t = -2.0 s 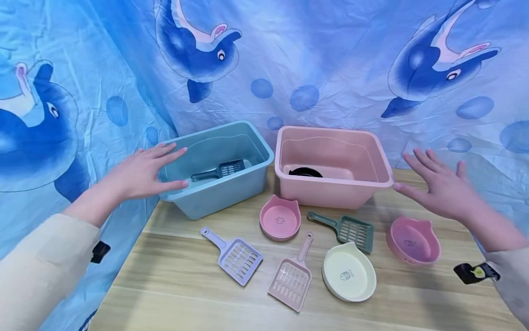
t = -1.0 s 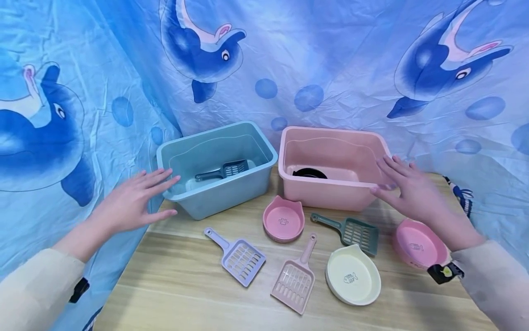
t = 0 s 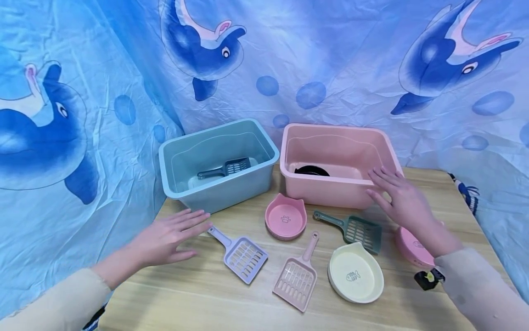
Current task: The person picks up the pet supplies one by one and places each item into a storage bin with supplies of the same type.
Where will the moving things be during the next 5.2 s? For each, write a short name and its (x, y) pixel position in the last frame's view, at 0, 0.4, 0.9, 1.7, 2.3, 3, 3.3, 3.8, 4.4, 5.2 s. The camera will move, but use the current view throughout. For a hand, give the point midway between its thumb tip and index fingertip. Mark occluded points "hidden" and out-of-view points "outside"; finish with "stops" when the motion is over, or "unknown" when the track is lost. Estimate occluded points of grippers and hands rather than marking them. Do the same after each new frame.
lavender litter scoop: (241, 257) (241, 257) (242, 256) (249, 255) (265, 241) (258, 154) (241, 125) (233, 128) (237, 146) (243, 165)
left hand: (199, 240) (214, 242) (219, 243) (223, 248) (237, 235) (226, 160) (213, 139) (208, 142) (209, 151) (214, 147)

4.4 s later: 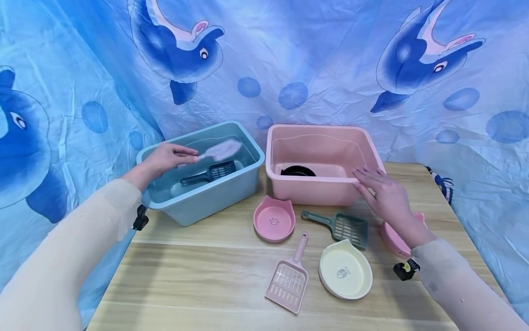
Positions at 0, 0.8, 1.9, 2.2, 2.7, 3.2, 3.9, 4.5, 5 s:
lavender litter scoop: (220, 150) (228, 170) stops
left hand: (191, 156) (196, 152) (261, 211) (279, 220) (292, 231) (294, 242) (298, 246) (303, 246) (303, 253)

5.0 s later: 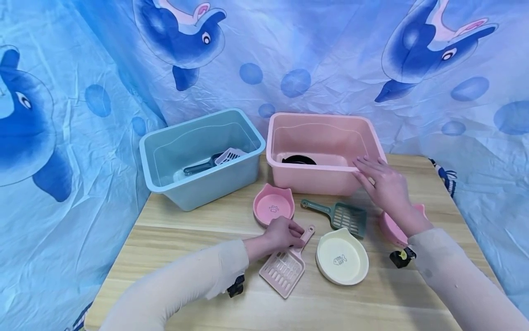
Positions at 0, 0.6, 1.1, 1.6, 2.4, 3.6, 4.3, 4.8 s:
pink litter scoop: (286, 266) (285, 263) (280, 240) (271, 205) (204, 142) (195, 169) stops
left hand: (301, 241) (298, 236) (292, 210) (282, 171) (206, 107) (188, 123) (205, 124) (192, 132)

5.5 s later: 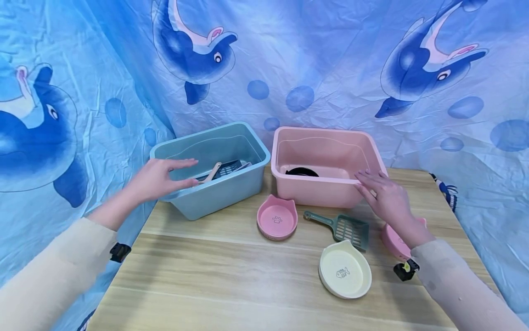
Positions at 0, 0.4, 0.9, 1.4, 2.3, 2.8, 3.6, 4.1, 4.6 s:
left hand: (190, 172) (187, 183) (184, 189) (178, 191) stops
right hand: (355, 181) (355, 181) (355, 181) (354, 181) (353, 183) (339, 205) (322, 211) (319, 212) (318, 215)

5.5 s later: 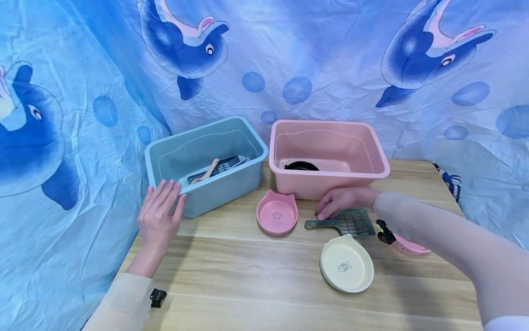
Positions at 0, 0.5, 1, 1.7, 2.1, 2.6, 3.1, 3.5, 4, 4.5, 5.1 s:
dark green litter scoop: (345, 222) (344, 224) (344, 223) (344, 224) (346, 224) (351, 225) (352, 226) (352, 230) stops
right hand: (315, 218) (313, 224) (313, 228) (316, 230) (317, 226) (325, 219) (327, 215) (330, 217) (328, 220) (324, 222) (323, 222)

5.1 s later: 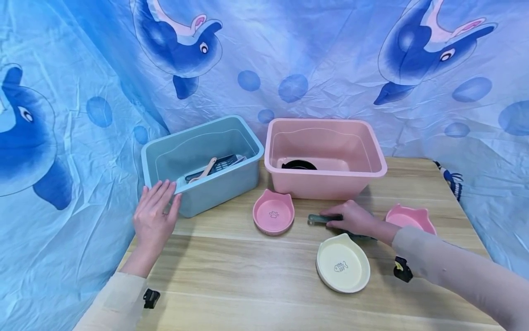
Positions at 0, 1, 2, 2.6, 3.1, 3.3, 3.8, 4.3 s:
dark green litter scoop: (347, 232) (337, 223) (294, 192) (221, 139) (205, 142) (211, 149) (216, 165) (216, 165)
right hand: (320, 222) (316, 215) (275, 184) (192, 122) (183, 119) (192, 126) (216, 133) (270, 142)

